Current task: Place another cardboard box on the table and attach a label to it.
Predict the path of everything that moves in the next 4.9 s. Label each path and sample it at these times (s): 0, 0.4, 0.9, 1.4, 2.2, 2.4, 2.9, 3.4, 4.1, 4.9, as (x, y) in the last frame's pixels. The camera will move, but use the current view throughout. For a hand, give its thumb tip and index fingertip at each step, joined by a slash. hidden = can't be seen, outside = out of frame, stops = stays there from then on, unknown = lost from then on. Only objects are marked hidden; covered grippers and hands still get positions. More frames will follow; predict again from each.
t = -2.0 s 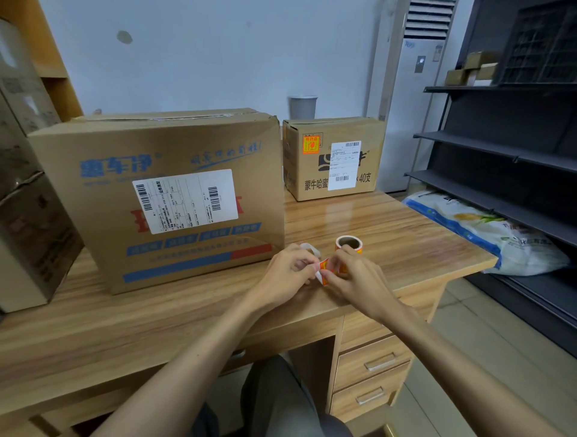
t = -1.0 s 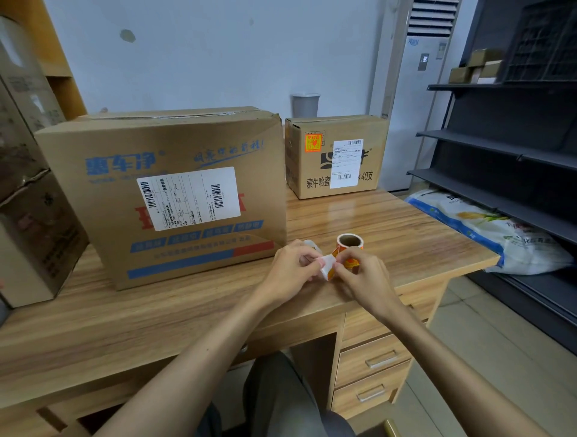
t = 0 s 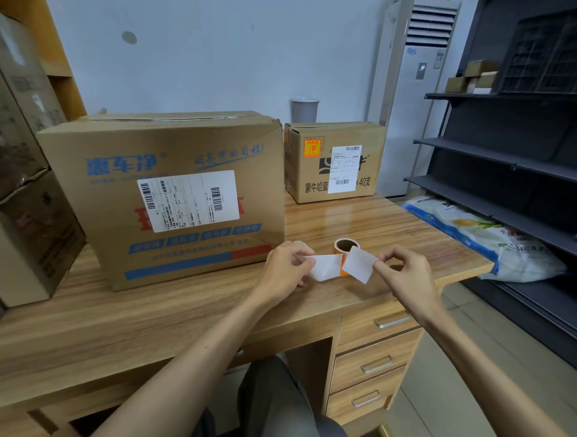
large cardboard box with blue and red print: (175, 198) (175, 198) (175, 198) (175, 198) (175, 198) (175, 198) (175, 198) (175, 198) (188, 198) (194, 201)
orange fragile sticker: (359, 265) (298, 246) (232, 246) (185, 243) (95, 190) (85, 168) (74, 158) (76, 154) (93, 162) (103, 164)
left hand: (312, 257)/(316, 255) (285, 237)/(289, 246) (225, 245)/(229, 251) (170, 242)/(173, 247) (79, 185)/(84, 193) (70, 162)/(70, 172) (55, 148)/(59, 159) (58, 148)/(44, 156) (71, 146)/(66, 135) (77, 147)/(73, 142)
right hand: (375, 265)/(378, 268) (310, 253)/(314, 254) (236, 263)/(244, 263) (202, 233)/(203, 237) (108, 183)/(116, 192) (100, 162)/(109, 172) (85, 148)/(97, 159) (91, 146)/(110, 154) (104, 144)/(125, 135) (118, 145)/(134, 138)

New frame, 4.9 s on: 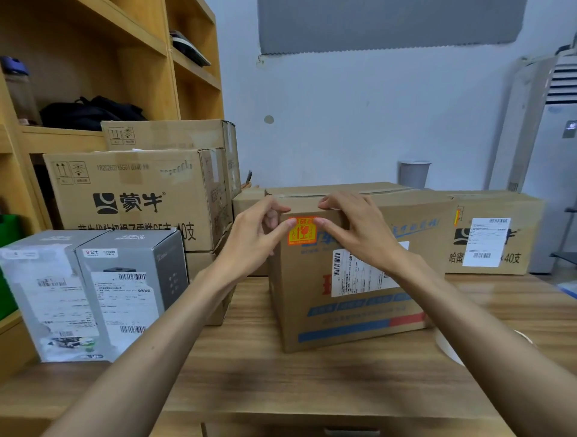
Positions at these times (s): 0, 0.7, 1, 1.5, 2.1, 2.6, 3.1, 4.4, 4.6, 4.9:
large cardboard box with blue and red print: (361, 267) (362, 272) (358, 283) (384, 293) (378, 290) (372, 283) (376, 280) stops
roll of orange stickers with white backing strip: (521, 340) (521, 340) (521, 340) (521, 340) (521, 340) (521, 340) (521, 340) (534, 361) (540, 360) (551, 364)
orange fragile sticker: (302, 231) (330, 236) (389, 239) hidden hidden hidden hidden hidden hidden hidden
orange fragile sticker: (523, 367) (523, 367) (523, 367) (523, 367) (523, 367) (523, 367) (523, 367) (516, 370) (513, 368) (509, 368)
left hand: (292, 219)/(289, 214) (278, 200)/(279, 184) (278, 215)/(288, 199) (320, 239)/(320, 213) (324, 239)/(316, 212) (320, 234)/(305, 201) (496, 346)/(495, 327) (497, 356)/(498, 358) (496, 355)/(496, 363) (490, 353)/(494, 359)
right hand: (315, 217)/(322, 211) (307, 231)/(339, 220) (363, 241)/(370, 218) (464, 246)/(447, 218) (448, 231)/(435, 209) (441, 228)/(432, 206) (522, 315)/(524, 320) (521, 367)/(526, 359) (529, 364)/(524, 355) (528, 360)/(530, 359)

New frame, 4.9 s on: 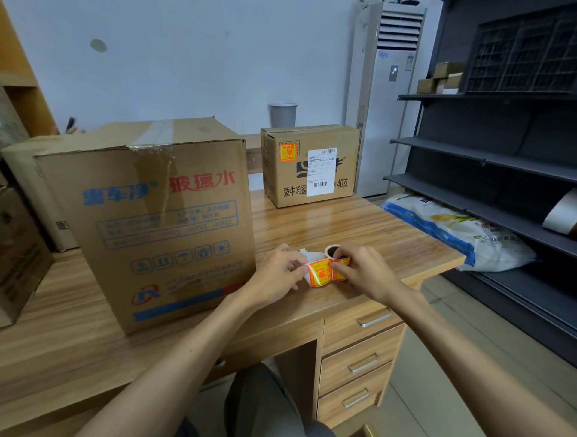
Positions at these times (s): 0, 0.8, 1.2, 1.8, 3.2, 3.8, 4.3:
roll of orange stickers with white backing strip: (335, 262) (339, 258) (340, 257) (339, 255) (325, 273) stops
orange fragile sticker: (320, 273) (322, 278) (324, 278) (325, 270) (312, 233) (236, 225) (102, 200)
left hand: (305, 266)/(310, 269) (312, 267)/(316, 273) (314, 267)/(321, 269) (311, 261)/(314, 263) (309, 233)/(310, 238) (222, 223)/(222, 228) (80, 194)/(86, 203)
right hand: (331, 263)/(334, 261) (317, 275)/(327, 276) (320, 270)/(325, 273) (338, 272)/(338, 277) (313, 253)/(323, 256) (256, 227)/(261, 232) (129, 196)/(132, 205)

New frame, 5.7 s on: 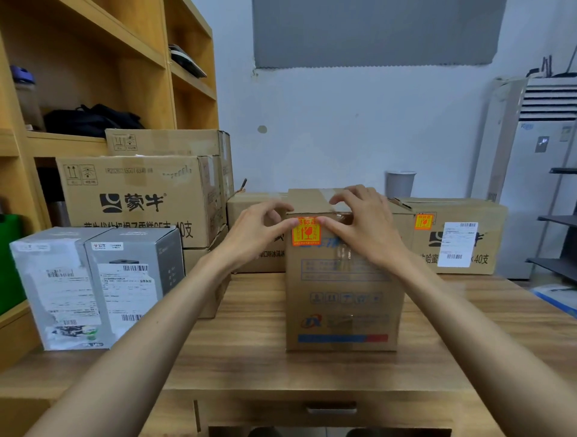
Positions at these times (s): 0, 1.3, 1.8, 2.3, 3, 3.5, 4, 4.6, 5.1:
large cardboard box with blue and red print: (346, 272) (346, 272) (346, 272) (330, 273) (326, 269) (320, 268) (323, 266) (420, 178) (459, 134)
orange fragile sticker: hidden hidden hidden hidden (327, 234) (257, 229) (261, 223) (352, 128) (404, 89)
orange fragile sticker: (306, 231) (307, 231) (306, 230) (285, 229) (255, 217) hidden hidden hidden hidden
left hand: (297, 216)/(295, 208) (296, 225)/(292, 210) (292, 218)/(292, 213) (269, 215)/(277, 210) (328, 242)/(306, 213) (257, 239)/(235, 210) (279, 289)/(257, 248) (371, 199)/(343, 162) (415, 151)/(392, 122)
right hand: (319, 220)/(332, 208) (318, 230)/(335, 218) (322, 216)/(336, 217) (374, 233)/(371, 209) (354, 203)/(346, 207) (392, 255)/(406, 246) (380, 271)/(385, 256) (486, 184)/(500, 176) (516, 143)/(528, 137)

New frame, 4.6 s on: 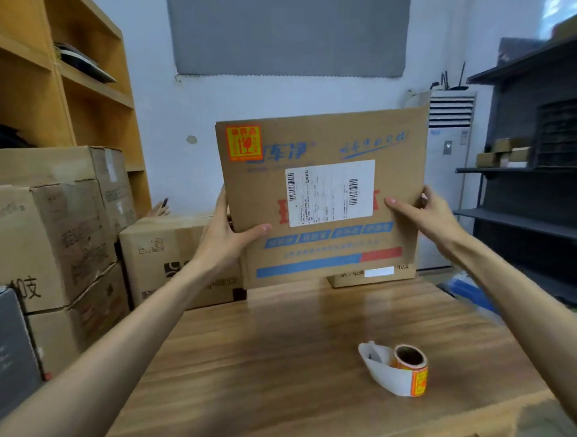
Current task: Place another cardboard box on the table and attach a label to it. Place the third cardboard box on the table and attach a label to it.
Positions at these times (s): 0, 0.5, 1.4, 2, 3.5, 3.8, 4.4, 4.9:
large cardboard box with blue and red print: (325, 196) (365, 145) (374, 167) stops
orange fragile sticker: (244, 142) (308, 98) (330, 130) (336, 131) stops
cardboard box with black logo and black corner tape: (180, 263) (180, 263) (180, 263) (180, 263) (230, 274) (242, 289) (239, 313) (229, 319)
left hand: (271, 225)/(238, 182) (324, 164)/(299, 134) (344, 179)/(319, 157) (247, 209)/(236, 192) (167, 248)/(165, 238) (167, 256)/(162, 244) (152, 274)/(149, 262) (356, 355)/(359, 339)
right hand: (389, 198)/(403, 188) (416, 152)/(427, 146) (415, 174)/(422, 171) (349, 187)/(358, 192) (264, 235)/(267, 224) (284, 253)/(290, 234) (296, 274)/(300, 247) (401, 345)/(403, 348)

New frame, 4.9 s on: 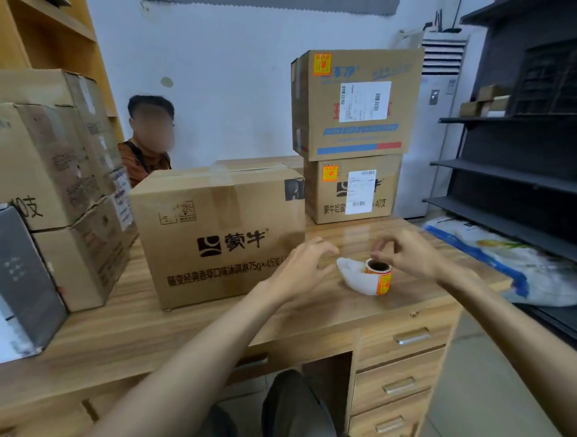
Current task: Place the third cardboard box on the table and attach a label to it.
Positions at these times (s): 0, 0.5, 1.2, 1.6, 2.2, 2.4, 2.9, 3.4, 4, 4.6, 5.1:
orange fragile sticker: (384, 284) (380, 284) (363, 282) (361, 285) (370, 280) (367, 275) (397, 288) (368, 235) (319, 218) (198, 216) (144, 212)
left hand: (334, 263)/(338, 251) (364, 280)/(365, 279) (348, 272)/(352, 277) (352, 275)/(359, 280) (365, 274)/(370, 279) (355, 268)/(359, 272) (351, 266)/(354, 267) (365, 224)/(362, 232) (310, 213)/(309, 214) (191, 215)/(191, 216) (141, 207)/(141, 214)
right hand: (372, 255)/(374, 257) (388, 285)/(379, 280) (364, 285)/(374, 284) (360, 278)/(368, 281) (371, 279)/(370, 281) (376, 281)/(376, 284) (409, 292)/(409, 294) (372, 253)/(379, 254) (331, 216)/(332, 222) (214, 213)/(216, 221) (162, 203)/(169, 211)

